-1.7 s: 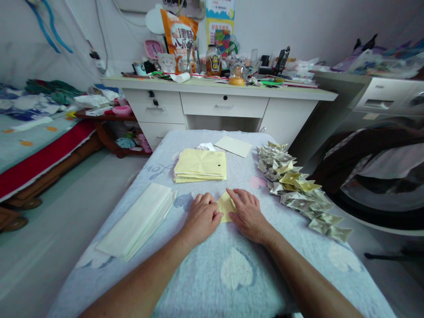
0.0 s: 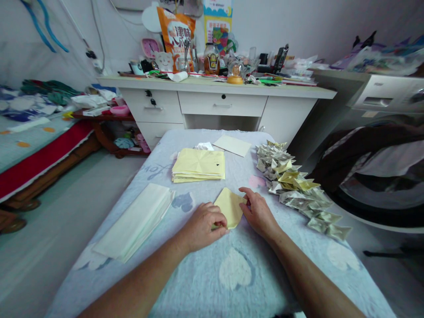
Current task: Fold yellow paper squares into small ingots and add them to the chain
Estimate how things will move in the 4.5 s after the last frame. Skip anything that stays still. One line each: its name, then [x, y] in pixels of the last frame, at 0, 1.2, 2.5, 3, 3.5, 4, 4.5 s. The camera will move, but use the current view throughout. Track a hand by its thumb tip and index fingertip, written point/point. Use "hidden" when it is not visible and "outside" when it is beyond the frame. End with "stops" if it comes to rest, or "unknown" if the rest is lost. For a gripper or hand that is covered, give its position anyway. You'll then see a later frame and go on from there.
left hand: [227, 231]/[225, 230] [225, 218]/[219, 222] [223, 214]/[217, 218] [223, 213]/[227, 214] [222, 224]/[226, 213] [214, 225]/[227, 212] [211, 229]/[226, 213]
right hand: [243, 204]/[238, 191] [240, 217]/[236, 217] [234, 219]/[236, 219] [231, 218]/[236, 219] [221, 218]/[233, 209] [235, 219]/[233, 190] [251, 217]/[233, 194]

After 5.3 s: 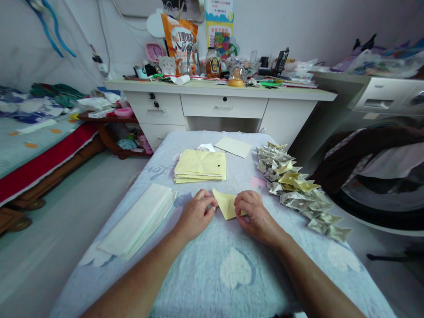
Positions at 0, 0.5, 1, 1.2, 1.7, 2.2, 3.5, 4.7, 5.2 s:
left hand: [213, 207]/[218, 208] [219, 212]/[223, 210] [217, 209]/[223, 209] [219, 211]/[222, 212] [214, 209]/[222, 212] [218, 212]/[222, 211] [221, 214]/[222, 212] stops
right hand: [242, 216]/[237, 217] [235, 225]/[229, 225] [240, 223]/[230, 221] [232, 220]/[229, 221] [228, 216]/[230, 217] [230, 213]/[232, 216] [230, 208]/[233, 209] [230, 208]/[235, 210] [233, 206]/[236, 208]

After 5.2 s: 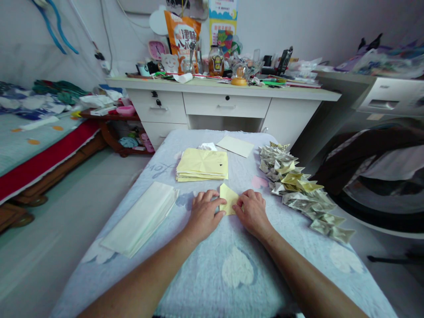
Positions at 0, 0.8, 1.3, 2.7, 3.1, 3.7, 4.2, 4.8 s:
partly folded yellow paper sheet: [229, 200] [228, 198] [228, 200] [230, 204] [235, 194] [233, 199] [229, 218] [227, 218]
left hand: [224, 213]/[228, 204] [224, 214]/[231, 207] [222, 215]/[231, 206] [222, 206]/[218, 199] [221, 198]/[219, 189] [220, 196]/[218, 204] [225, 202]/[223, 207] [223, 198]/[224, 194]
right hand: [234, 205]/[238, 208] [232, 206]/[233, 207] [229, 210]/[232, 195] [239, 209]/[241, 201] [240, 201]/[240, 197] [239, 206]/[236, 202] [237, 206]/[239, 206] [238, 205]/[239, 204]

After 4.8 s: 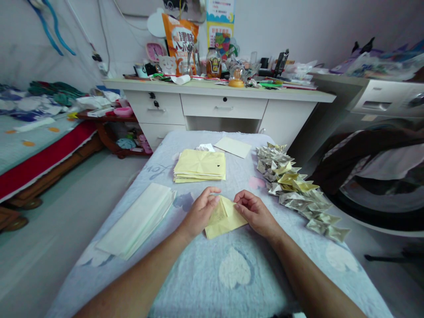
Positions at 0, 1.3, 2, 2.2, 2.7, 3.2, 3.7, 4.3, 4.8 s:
left hand: [220, 198]/[222, 195] [226, 229]/[230, 213] [224, 226]/[230, 213] [227, 230]/[230, 215] [223, 222]/[229, 216] [215, 220]/[222, 220] [221, 213]/[219, 215] [217, 209]/[211, 213] [212, 210]/[218, 213]
right hand: [235, 205]/[236, 204] [234, 229]/[227, 211] [231, 229]/[225, 212] [231, 228]/[225, 213] [236, 222]/[230, 216] [236, 217]/[236, 220] [236, 212]/[237, 215] [238, 209]/[243, 213] [244, 209]/[241, 207]

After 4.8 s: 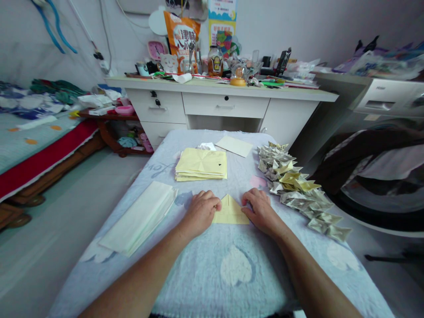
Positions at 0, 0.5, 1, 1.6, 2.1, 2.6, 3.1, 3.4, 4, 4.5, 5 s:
partly folded yellow paper sheet: [229, 211] [227, 210] [227, 212] [228, 212] [230, 212] [232, 202] [237, 198] [246, 195] [228, 201] [228, 203] [227, 207]
left hand: [213, 209]/[219, 212] [223, 211]/[219, 211] [212, 212]/[212, 204] [211, 212]/[215, 205] [217, 211]/[219, 207] [218, 205]/[216, 203] [225, 206]/[224, 204] [228, 209]/[226, 208] [227, 205]/[229, 197] [221, 202]/[225, 200] [218, 213]/[222, 208]
right hand: [245, 208]/[242, 206] [227, 210]/[233, 211] [236, 210]/[238, 188] [247, 211]/[239, 198] [237, 212]/[238, 207] [247, 194]/[249, 202] [240, 199]/[237, 194] [246, 197]/[248, 198] [247, 213]/[233, 199] [244, 213]/[236, 200] [242, 218]/[236, 212]

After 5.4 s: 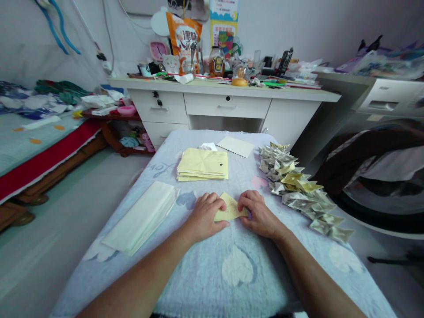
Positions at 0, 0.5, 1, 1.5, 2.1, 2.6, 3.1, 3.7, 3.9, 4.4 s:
left hand: [226, 225]/[224, 212] [225, 224]/[224, 212] [223, 211]/[222, 213] [216, 208]/[215, 211] [213, 206]/[209, 211] [213, 206]/[208, 210] [212, 207]/[208, 211] [211, 208]/[212, 204] [210, 209]/[217, 208] [220, 209]/[214, 210]
right hand: [245, 218]/[240, 212] [247, 211]/[245, 212] [241, 208]/[243, 209] [241, 205]/[243, 210] [242, 204]/[244, 209] [243, 204]/[244, 209] [243, 205]/[245, 209] [243, 205]/[245, 208] [245, 205]/[241, 201] [229, 206]/[232, 210]

